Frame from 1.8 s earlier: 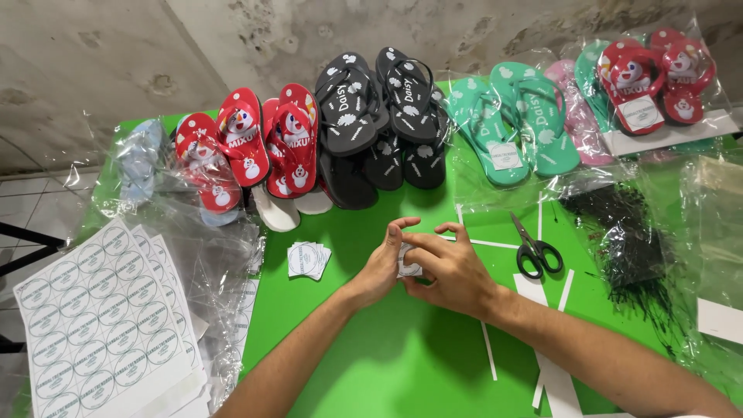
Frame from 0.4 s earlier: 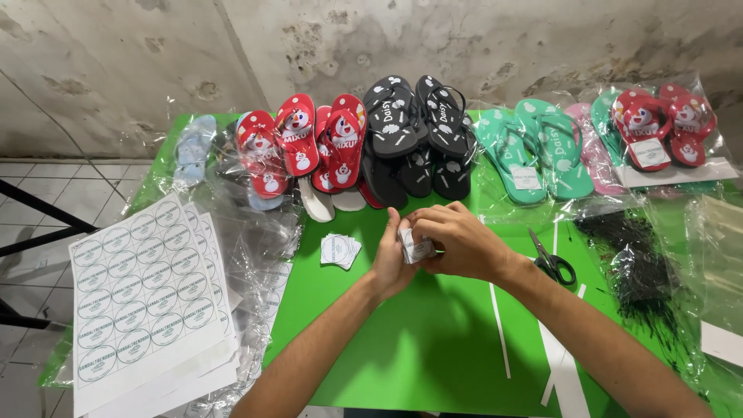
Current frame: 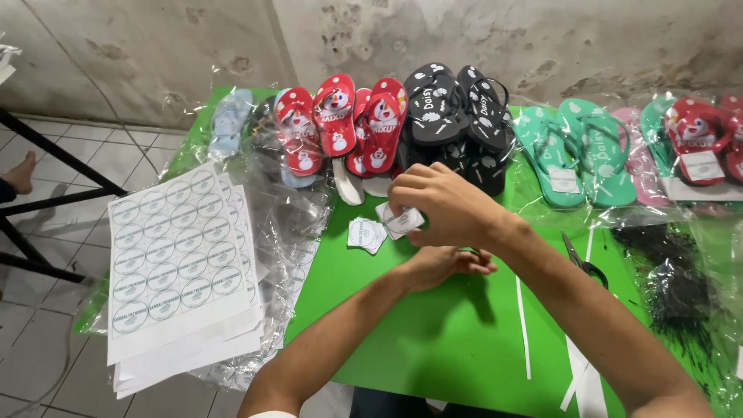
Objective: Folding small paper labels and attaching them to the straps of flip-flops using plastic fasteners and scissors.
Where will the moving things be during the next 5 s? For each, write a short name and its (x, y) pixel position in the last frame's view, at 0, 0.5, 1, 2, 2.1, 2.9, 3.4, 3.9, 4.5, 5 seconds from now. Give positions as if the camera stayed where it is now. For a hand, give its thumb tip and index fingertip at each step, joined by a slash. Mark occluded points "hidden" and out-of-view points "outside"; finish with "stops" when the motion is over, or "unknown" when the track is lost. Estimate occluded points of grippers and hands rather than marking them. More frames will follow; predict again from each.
stack of small white paper labels: (399, 219) (360, 237) (363, 234) (371, 232) (375, 229) (372, 231) (372, 233) (376, 234) stops
left hand: (471, 241)/(486, 238) (492, 292)/(487, 305) (468, 326)/(460, 315) (362, 184)/(370, 188) (362, 201)/(365, 203) (381, 254)/(357, 208) (375, 250)/(360, 211) (379, 253)/(372, 212) (382, 250)/(370, 208) (383, 246)/(372, 209)
right hand: (412, 235)/(402, 212) (383, 239)/(363, 239) (364, 262)/(365, 226) (366, 243)/(374, 216) (363, 251)/(371, 213) (397, 226)/(380, 212) (389, 244)/(372, 216) (393, 244)/(373, 213) (397, 252)/(376, 228) (486, 147)/(459, 132)

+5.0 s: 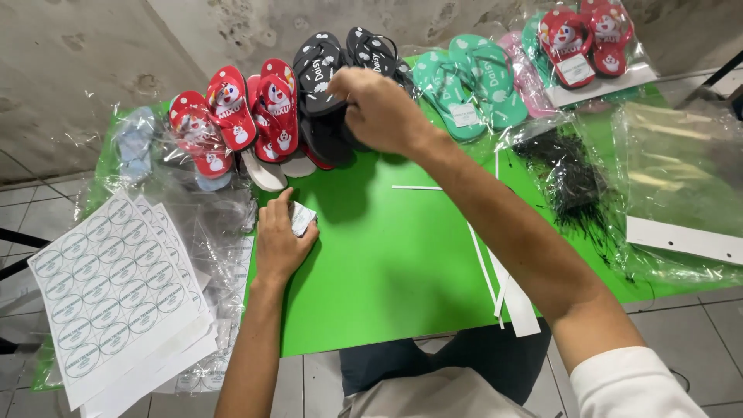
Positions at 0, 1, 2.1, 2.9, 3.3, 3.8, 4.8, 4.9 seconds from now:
black Daisy flip-flop (left foot): (319, 73) (329, 69) (416, 228) (397, 263) (398, 268) (370, 245) (370, 233) (370, 233)
black Daisy flip-flop (right foot): (374, 53) (370, 52) (425, 185) (421, 211) (426, 219) (426, 231) (421, 237) (424, 228)
left hand: (311, 222)/(290, 191) (307, 223)/(281, 191) (360, 244)/(357, 216) (367, 241)/(354, 218) (374, 265)/(361, 249) (350, 230)/(349, 224) (341, 221)/(335, 213) (337, 221)/(333, 210)
right hand: (360, 103)/(333, 95) (339, 67)/(348, 51) (431, 246)/(427, 209) (443, 244)/(425, 229) (445, 230)/(435, 204) (446, 253)/(438, 229) (450, 245)/(434, 219) (459, 245)/(445, 222)

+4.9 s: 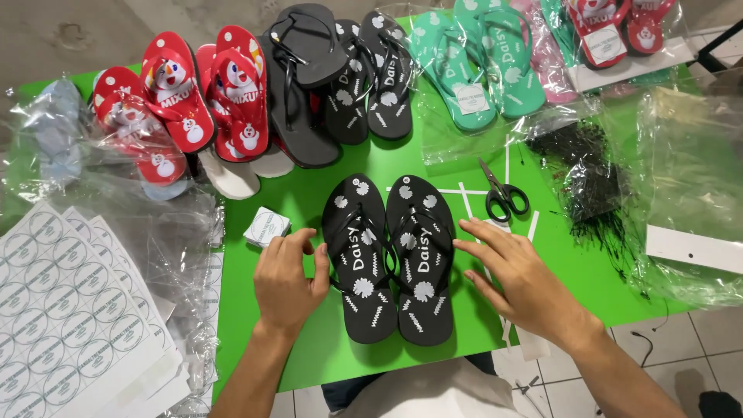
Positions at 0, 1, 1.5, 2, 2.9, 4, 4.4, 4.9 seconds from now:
black-handled scissors: (502, 194) (532, 210) (585, 236) (607, 288) (625, 266) (495, 189) (470, 202) (455, 198)
wide white paper strip: (529, 339) (529, 339) (523, 298) (523, 318) (551, 319) (545, 295) (545, 308) (545, 308)
long thin white paper strip: (468, 209) (480, 231) (495, 309) (498, 341) (527, 343) (527, 329) (527, 324) (526, 322)
thin white paper strip: (455, 192) (455, 192) (466, 194) (484, 215) hidden (502, 301) (514, 279) (514, 279)
narrow white paper strip: (531, 232) (531, 232) (531, 232) (558, 306) (587, 323) hidden hidden hidden
left hand: (320, 245)/(315, 232) (509, 322)/(503, 261) (516, 263)/(495, 200) (540, 303)/(527, 227) (563, 298)/(543, 231) (594, 354)/(558, 280) (548, 359)/(527, 299) (546, 391)/(537, 314)
right hand: (466, 274)/(450, 247) (541, 222)/(537, 208) (623, 255)/(605, 247) (641, 308)/(624, 302) (660, 290)/(643, 284) (503, 200)/(510, 183) (484, 228)/(487, 217) (508, 187)/(493, 162)

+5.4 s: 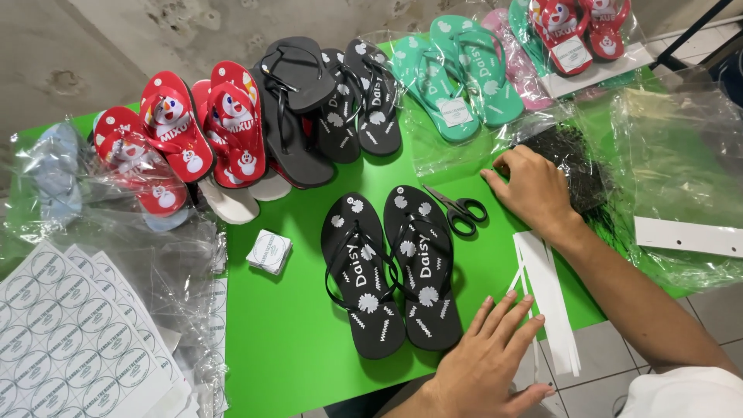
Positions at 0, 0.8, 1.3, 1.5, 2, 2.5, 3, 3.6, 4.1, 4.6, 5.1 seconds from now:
thin white paper strip: (513, 282) (504, 296) stops
thin black plastic fastener: hidden (492, 226) (444, 219) (424, 246) (409, 247) (402, 249) (396, 256) (392, 257) (391, 260) (398, 251) (397, 249)
left hand: (552, 390)/(542, 318) (436, 245)/(432, 202) (396, 245)/(392, 238) (413, 255)/(402, 254) (397, 246)/(395, 244) (365, 257)/(350, 270) (376, 254)/(362, 264) (369, 262)/(361, 270) (374, 259)/(372, 262) (390, 248)/(393, 247) (391, 251)/(393, 251)
right hand: (482, 173)/(499, 169) (502, 220)/(515, 225) (471, 207)/(471, 207) (434, 245)/(432, 233) (417, 238)/(419, 242) (419, 238)/(424, 245) (413, 246)/(416, 251) (406, 249)/(406, 251) (402, 259)/(401, 260) (406, 255)/(403, 235) (404, 242)/(399, 246)

